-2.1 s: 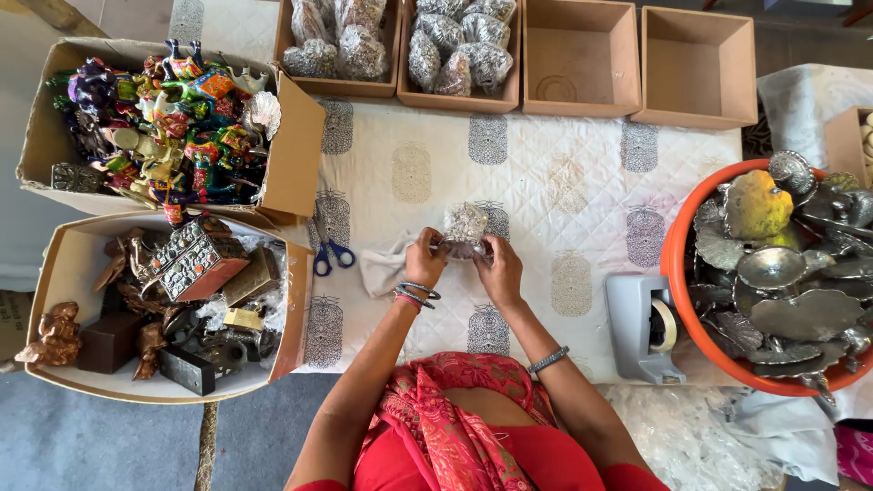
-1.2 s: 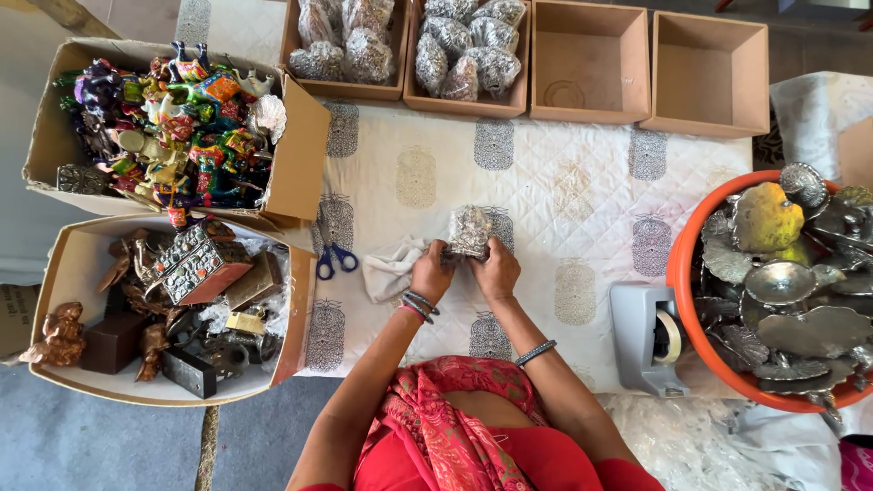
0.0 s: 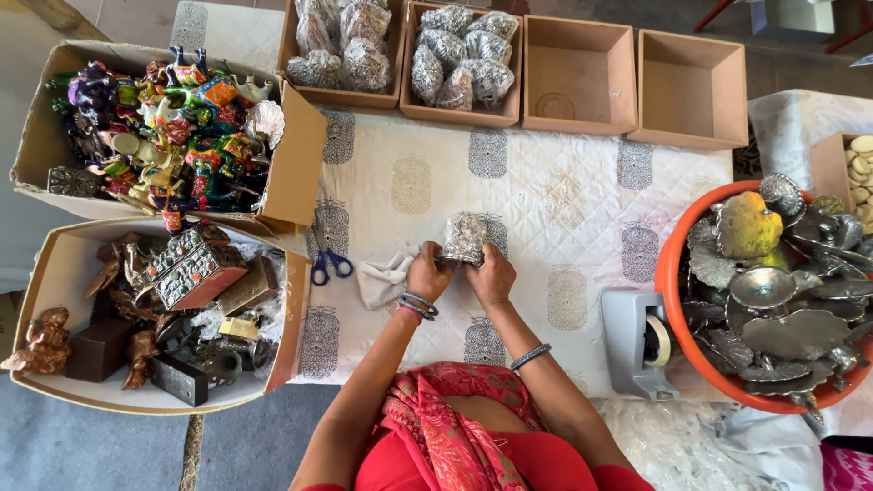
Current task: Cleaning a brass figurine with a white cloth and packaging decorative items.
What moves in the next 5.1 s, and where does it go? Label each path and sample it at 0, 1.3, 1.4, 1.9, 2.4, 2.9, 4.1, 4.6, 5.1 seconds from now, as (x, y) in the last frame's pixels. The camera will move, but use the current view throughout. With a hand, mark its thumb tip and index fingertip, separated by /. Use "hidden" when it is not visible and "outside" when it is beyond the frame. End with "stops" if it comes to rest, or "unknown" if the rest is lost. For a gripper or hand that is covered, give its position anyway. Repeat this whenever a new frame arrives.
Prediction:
bubble-wrapped figurine: (464, 237) (463, 238) (463, 238) (465, 239) (463, 237) (470, 238) (462, 253) (464, 256) (467, 260)
left hand: (453, 262)/(439, 249) (442, 270)/(439, 258) (447, 267)/(440, 260) (455, 260)/(442, 260) (442, 261)/(454, 263) (452, 249)/(454, 257) (430, 265)/(455, 265) (428, 265)/(453, 270) (435, 268)/(445, 271)
right hand: (466, 259)/(481, 249) (468, 260)/(481, 250) (468, 261)/(482, 249) (468, 260)/(483, 251) (470, 261)/(480, 250) (472, 264)/(480, 250) (457, 275)/(469, 248) (459, 279)/(470, 248) (462, 285)/(475, 253)

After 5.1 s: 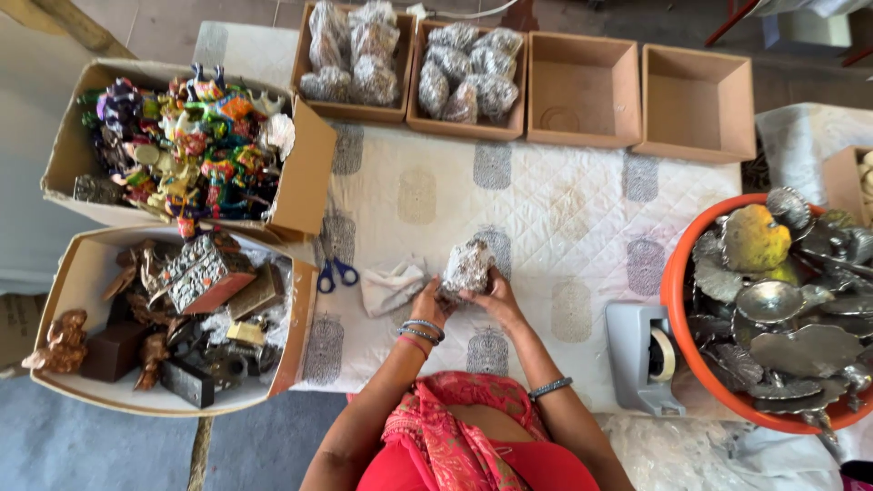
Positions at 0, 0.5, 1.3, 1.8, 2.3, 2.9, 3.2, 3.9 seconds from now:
bubble-wrapped figurine: (467, 269) (465, 263) (467, 273) (472, 275) (467, 275) (464, 274) (455, 278) (443, 277)
left hand: (436, 276)/(446, 279) (436, 275)/(449, 275) (443, 280)/(455, 277) (446, 276)/(458, 282) (442, 294)/(447, 303) (428, 291)/(433, 298) (425, 274)/(435, 283) (419, 277)/(431, 275)
right hand: (460, 293)/(475, 262) (460, 287)/(470, 257) (457, 295)/(468, 272) (456, 285)/(471, 272) (456, 284)/(474, 269) (452, 284)/(468, 274) (441, 286)/(457, 274) (434, 278)/(456, 248)

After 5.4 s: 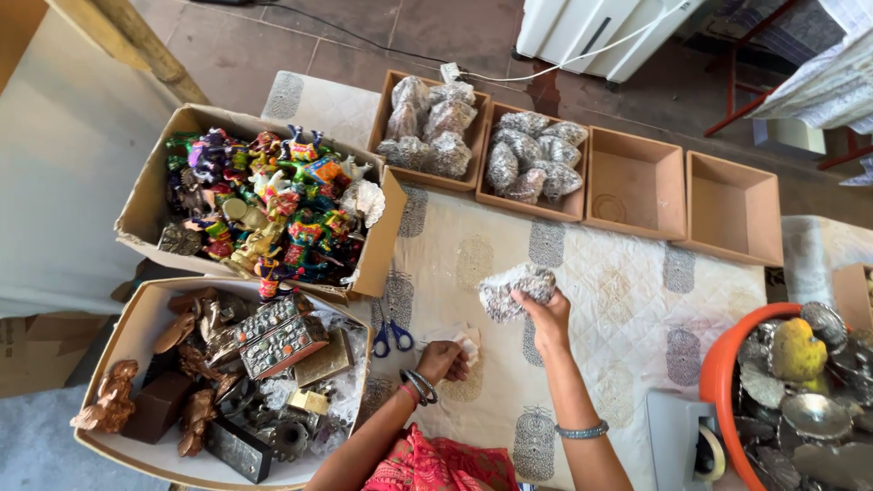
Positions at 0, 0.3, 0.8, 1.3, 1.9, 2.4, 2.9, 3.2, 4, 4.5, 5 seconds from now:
bubble-wrapped figurine: (516, 291) (499, 237) (437, 122) (420, 125) (410, 128) (401, 127) (408, 132) (408, 132) (417, 122) (446, 114) (526, 183)
left hand: (460, 340)/(464, 359) (461, 340)/(464, 362) (464, 342)/(465, 364) (466, 341)/(466, 364) (465, 342)/(466, 366) (464, 342)/(465, 365) (461, 347)/(462, 369) (461, 349)/(463, 371) (464, 343)/(465, 365) (466, 340)/(466, 362) (486, 328)/(478, 351)
right hand: (517, 293)/(526, 280) (498, 238)/(508, 226) (434, 129)/(447, 105) (422, 133)/(422, 113) (418, 142)/(417, 120) (416, 139)/(409, 110) (436, 144)/(441, 118) (426, 154)/(440, 127) (406, 120)/(418, 111) (456, 103)/(465, 102) (536, 171)/(544, 166)

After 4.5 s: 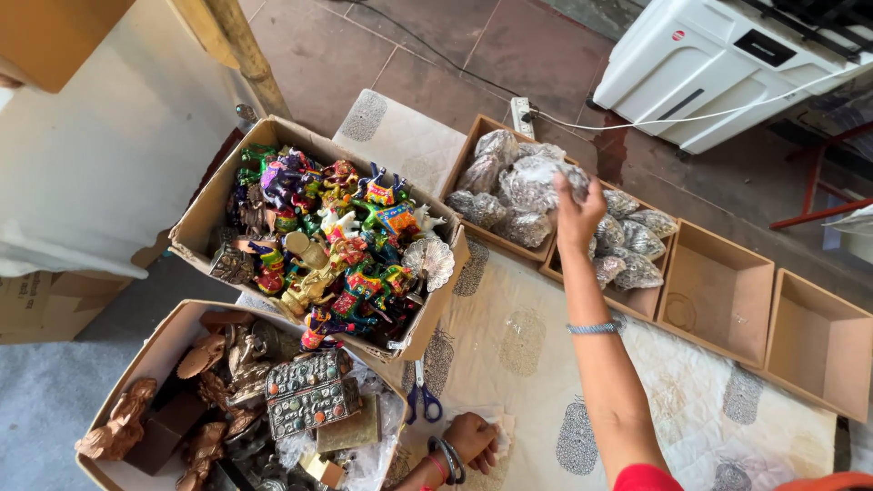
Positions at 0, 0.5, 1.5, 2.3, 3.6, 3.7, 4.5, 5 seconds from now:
bubble-wrapped figurine: (543, 184) (625, 285) (611, 395) (633, 447) (831, 461) (860, 448) (857, 239) outside
left hand: (497, 425)/(493, 451) (524, 423)/(509, 445) (527, 364)/(537, 360) (519, 387)/(528, 388) (538, 350)/(546, 360) (533, 370)/(523, 365) (519, 396)/(512, 371) (520, 398)/(516, 371)
right hand: (558, 176)/(566, 175) (629, 272)/(636, 267) (589, 379)/(590, 367) (570, 436)/(589, 412) (638, 402)/(651, 392) (656, 398)/(672, 388) (703, 259)/(722, 249) (697, 260)/(720, 229)

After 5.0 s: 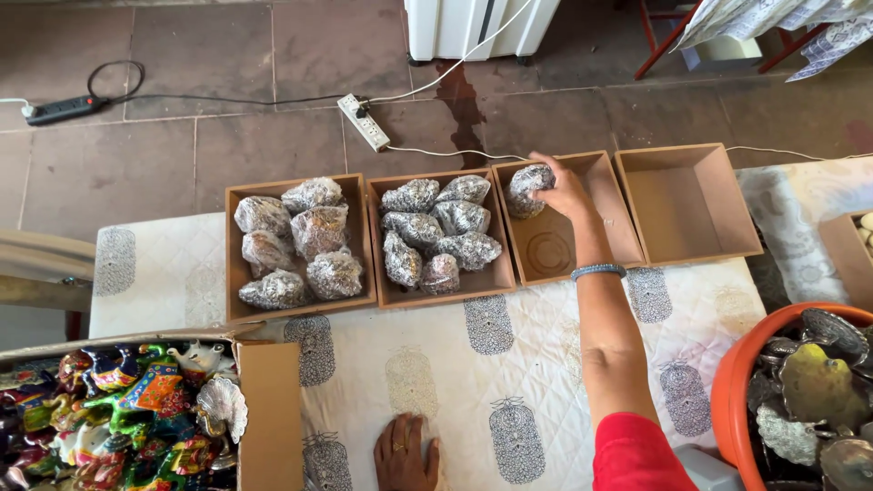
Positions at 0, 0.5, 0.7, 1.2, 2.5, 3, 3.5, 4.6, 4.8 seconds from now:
white cloth: outside outside outside outside outside (485, 434) (504, 425) stops
left hand: (434, 440)/(417, 416) (433, 444)/(416, 419) (431, 444)/(414, 420) (429, 454)/(410, 433) outside outside outside outside outside
right hand: (529, 197)/(532, 154) (523, 208)/(539, 193) (521, 206)/(537, 193) (483, 379)/(488, 368) outside (487, 430)/(494, 394) (488, 433)/(512, 393) (493, 432)/(521, 392) (494, 433)/(521, 393)

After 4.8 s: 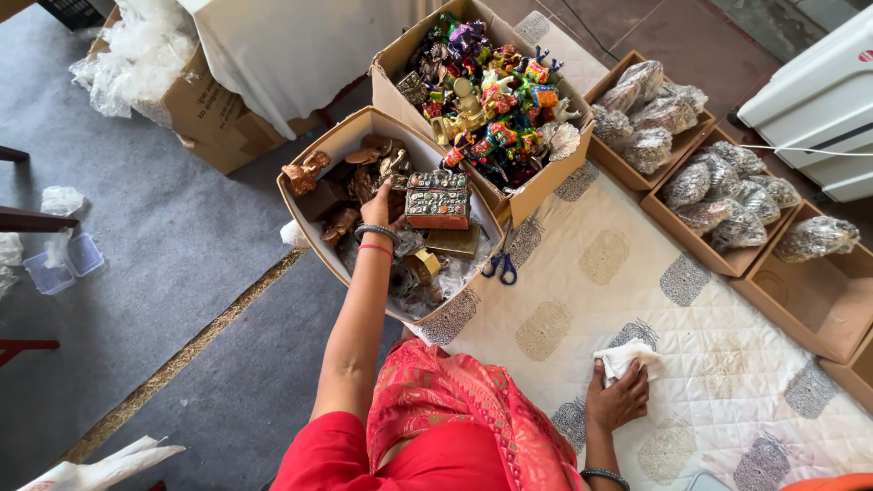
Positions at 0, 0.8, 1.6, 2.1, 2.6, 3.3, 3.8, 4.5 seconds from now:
white cloth: (626, 359) (631, 364) (624, 373) (612, 403) (634, 390) (614, 338) (624, 315) (611, 331)
brass figurine: (393, 166) (380, 174) (597, 352) (612, 356) (679, 346) (676, 334) (672, 333) (663, 329)
left hand: (390, 180)/(398, 192) (347, 177)/(356, 191) (559, 321)/(556, 330) (565, 323)/(559, 331) (581, 346)/(589, 299) stops
right hand: (597, 358)/(640, 358) (599, 363)/(643, 363) (616, 382)/(634, 378) (583, 404)/(631, 406) (624, 399)/(651, 392) (604, 360)/(602, 340) (608, 338)/(612, 313) (588, 348)/(600, 323)

